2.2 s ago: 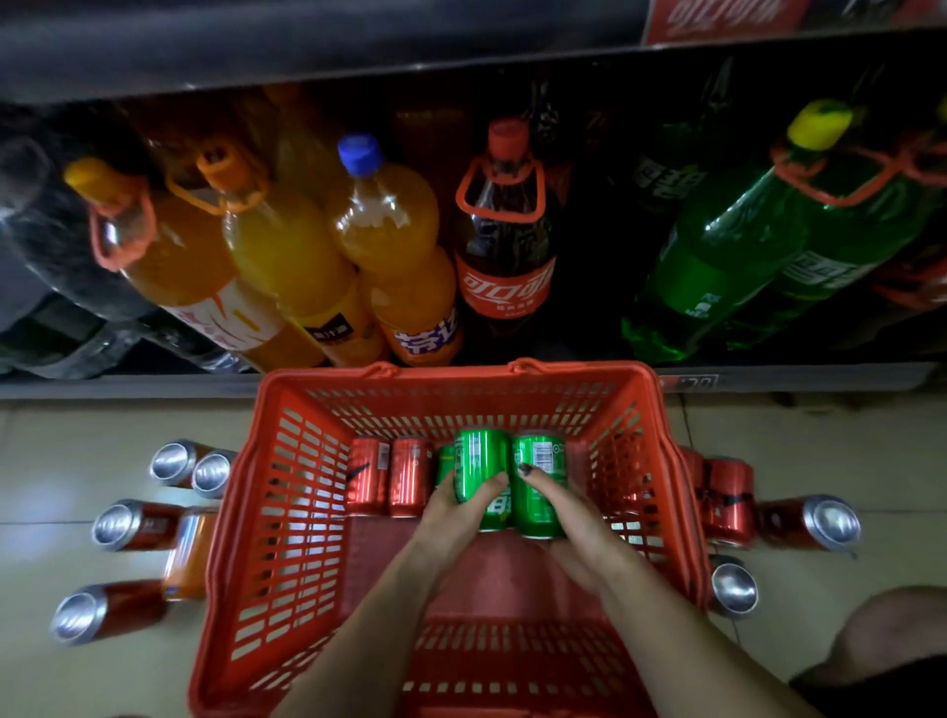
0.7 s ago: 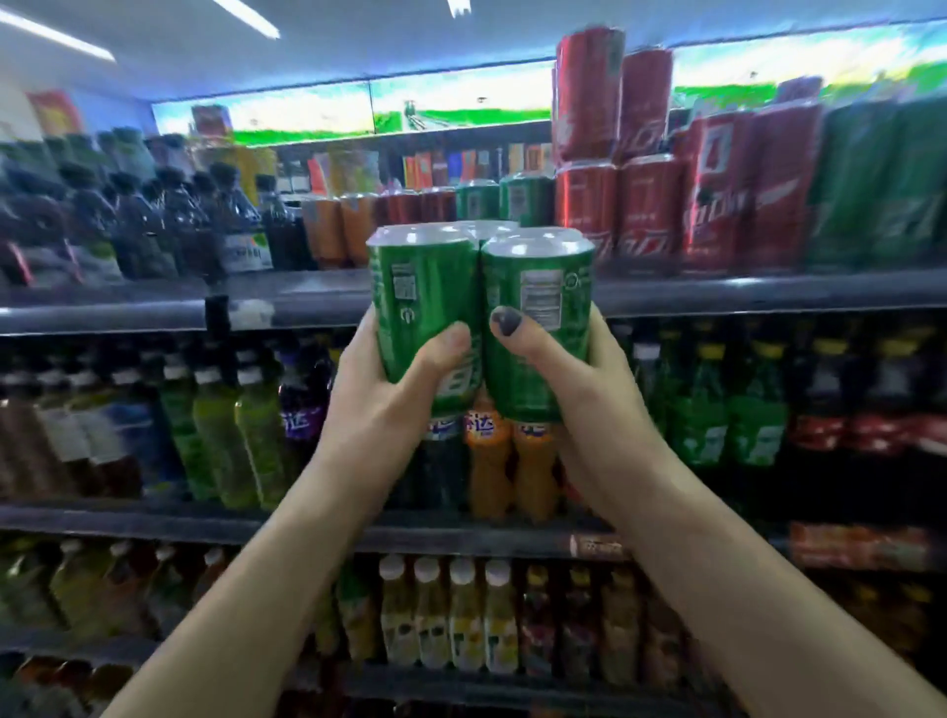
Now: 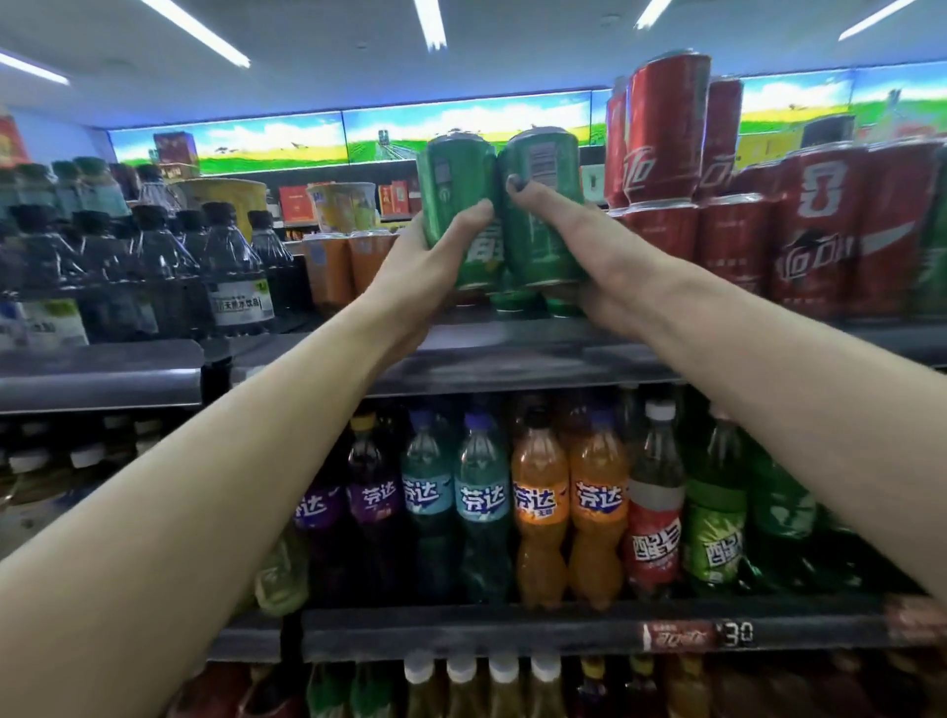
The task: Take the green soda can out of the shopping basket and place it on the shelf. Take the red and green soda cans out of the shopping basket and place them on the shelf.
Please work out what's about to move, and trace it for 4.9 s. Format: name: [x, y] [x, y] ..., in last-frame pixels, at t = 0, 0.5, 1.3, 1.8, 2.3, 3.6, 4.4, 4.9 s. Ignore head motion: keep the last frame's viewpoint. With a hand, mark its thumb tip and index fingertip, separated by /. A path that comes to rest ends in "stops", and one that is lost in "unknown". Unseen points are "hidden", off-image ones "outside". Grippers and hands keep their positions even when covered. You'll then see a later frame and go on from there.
bunch of green soda cans: [500, 215] [507, 251] [521, 271] [540, 267] [545, 265] [579, 270] hidden hidden
left hand: [497, 205]/[487, 211] [499, 242]/[503, 261] [526, 284]/[507, 249] [569, 292]/[527, 259] [566, 283]/[501, 236] [562, 291]/[467, 225] outside outside
right hand: [502, 187]/[502, 205] [508, 226]/[503, 245] [531, 251]/[584, 199] [589, 262]/[585, 206] [587, 272]/[603, 206] [604, 306]/[601, 247] outside outside

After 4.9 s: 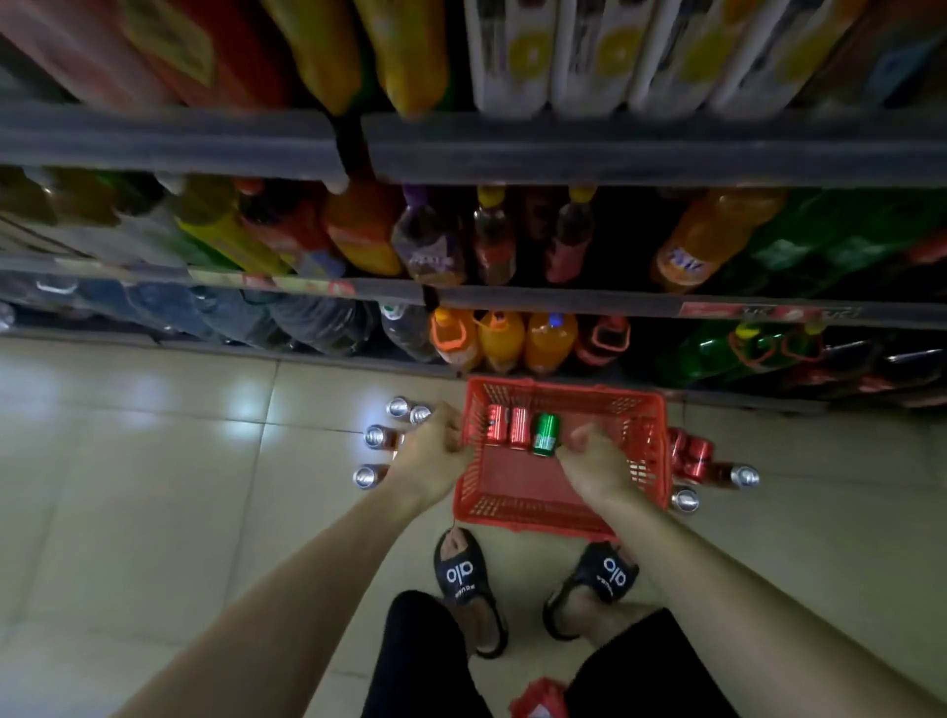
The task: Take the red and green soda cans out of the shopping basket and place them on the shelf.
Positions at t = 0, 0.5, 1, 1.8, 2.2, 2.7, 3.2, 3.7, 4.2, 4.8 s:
left hand: [469, 448]/[465, 436] [527, 444]/[504, 433] [526, 422]/[500, 418] [535, 428]/[528, 418] [537, 447]/[525, 424] unknown
right hand: [562, 447]/[566, 442] [540, 438]/[545, 439] [540, 431]/[540, 432] [536, 434]/[534, 429] [539, 454]/[540, 428] unknown

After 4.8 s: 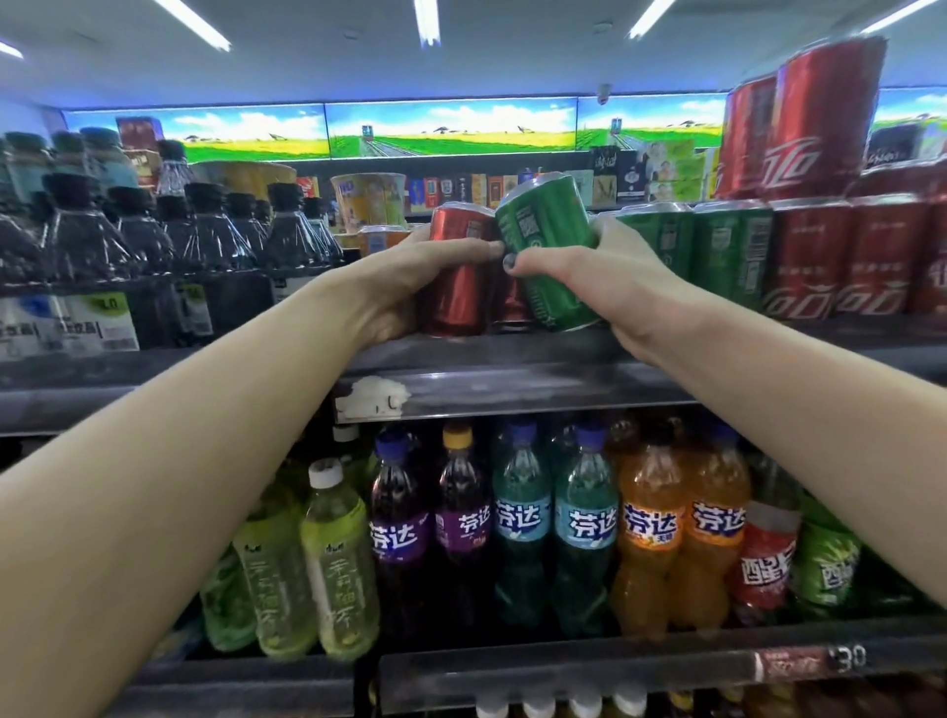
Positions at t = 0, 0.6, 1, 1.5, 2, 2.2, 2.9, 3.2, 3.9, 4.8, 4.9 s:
pair of red soda cans: [471, 269] [484, 273] [524, 265] [524, 265] [524, 265] [524, 265] [524, 265] [524, 265] [520, 255] [495, 282] hidden
green soda can: [552, 252] [597, 221] [771, 69] [770, 86] [754, 114] [749, 116] [744, 134] stops
left hand: [507, 258]/[495, 250] [515, 258]/[438, 227] [616, 172]/[588, 110] [753, 229]/[698, 199] [754, 233]/[691, 188] [757, 233]/[692, 185] [712, 239]/[672, 175] [508, 230]/[420, 151] [502, 274]/[468, 272] [461, 244]/[436, 227] [430, 265]/[415, 240]
right hand: [501, 263]/[542, 244] [530, 224]/[589, 188] [694, 54]/[762, 24] [713, 91]/[782, 5] [705, 108]/[773, 40] [697, 114]/[747, 30] [733, 52]/outside [556, 222]/[552, 203] [503, 300]/[529, 273] [495, 245]/[501, 211] [485, 267]/[476, 227]

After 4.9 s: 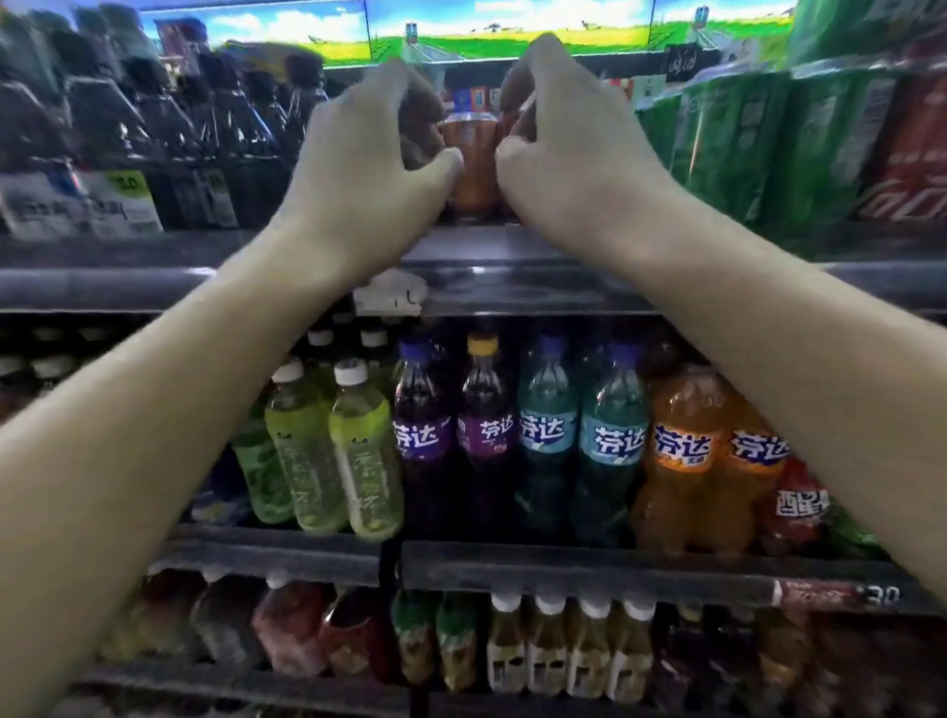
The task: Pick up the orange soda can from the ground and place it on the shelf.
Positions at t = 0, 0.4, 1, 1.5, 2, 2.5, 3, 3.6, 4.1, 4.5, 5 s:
left hand: [451, 144]/[437, 115] [393, 553]/[383, 556] outside outside outside outside outside outside outside outside outside/[317, 666]
right hand: [515, 145]/[508, 98] [411, 524]/[390, 494] outside outside outside outside outside outside outside outside [362, 713]/[407, 649]

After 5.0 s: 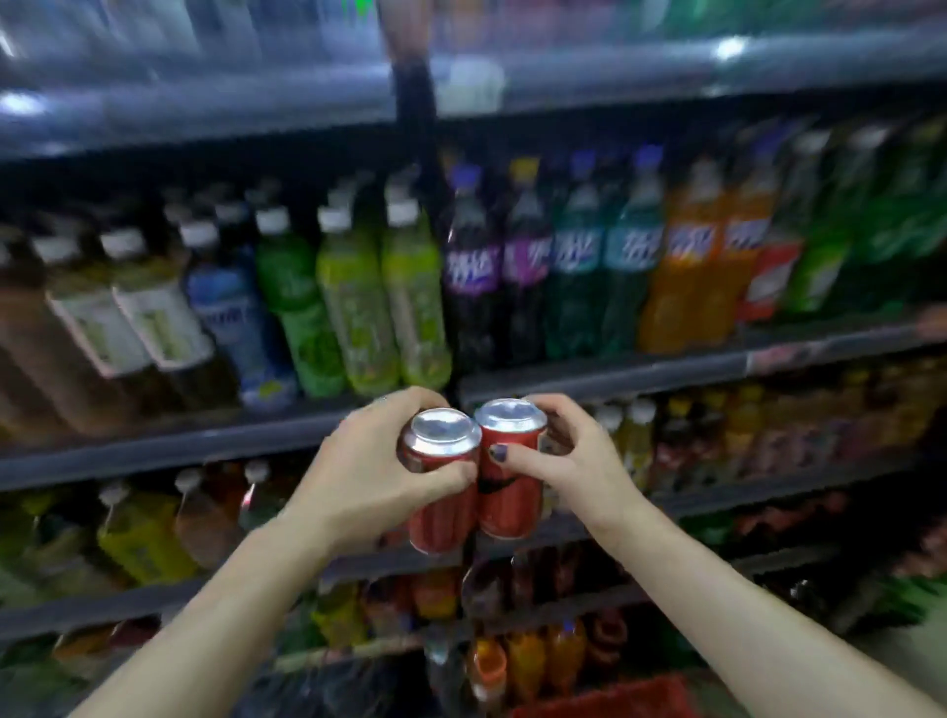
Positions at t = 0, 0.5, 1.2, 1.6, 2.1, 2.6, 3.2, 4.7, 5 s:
red soda can: [441, 481] outside outside outside outside outside outside hidden hidden
red soda can with black stripe: [511, 468] outside outside outside outside outside outside hidden hidden
left hand: [470, 469]/[456, 425] outside outside outside outside outside/[550, 7] outside outside outside
right hand: [494, 460]/[513, 417] outside outside outside outside outside/[641, 10] outside/[621, 25] outside outside

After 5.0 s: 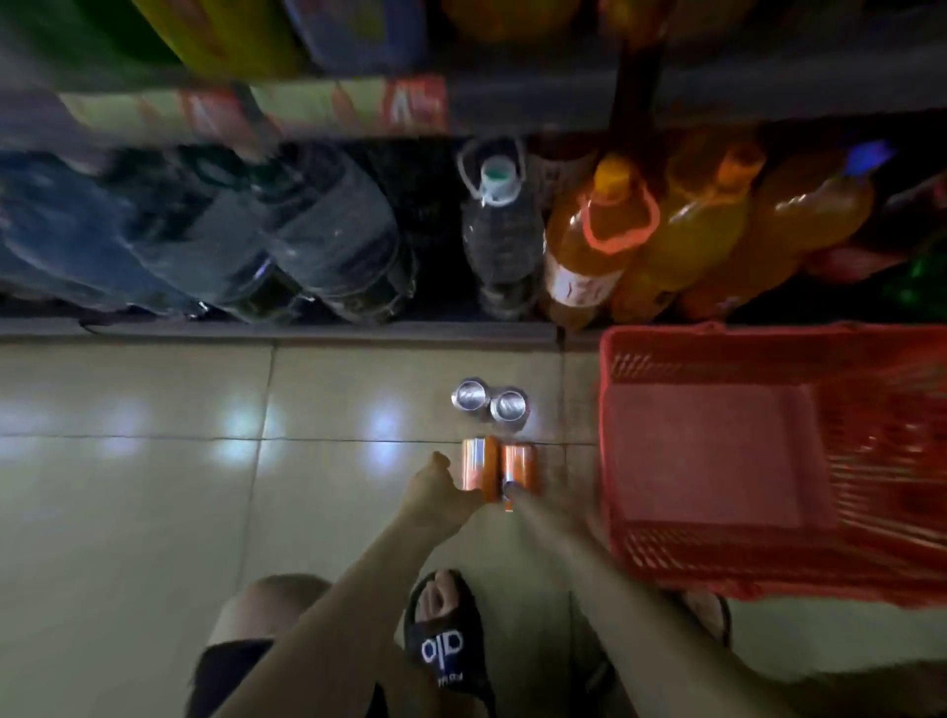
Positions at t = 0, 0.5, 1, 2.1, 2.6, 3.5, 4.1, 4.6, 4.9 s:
orange soda can: [479, 466] [483, 467] [478, 471] [467, 439] [489, 448] [420, 407] hidden hidden hidden
orange soda can: [518, 474] [517, 474] [516, 473] [531, 432] [534, 425] [564, 413] hidden hidden hidden
left hand: [503, 499]/[453, 474] [498, 476]/[474, 455] [495, 478]/[483, 459] [482, 451]/[476, 416] [498, 470]/[498, 433] [459, 462]/[451, 378] unknown
right hand: [491, 484]/[515, 475] [505, 464]/[512, 466] [512, 455]/[506, 464] [524, 409]/[534, 410] [529, 403]/[539, 410] [512, 388]/[547, 364] unknown

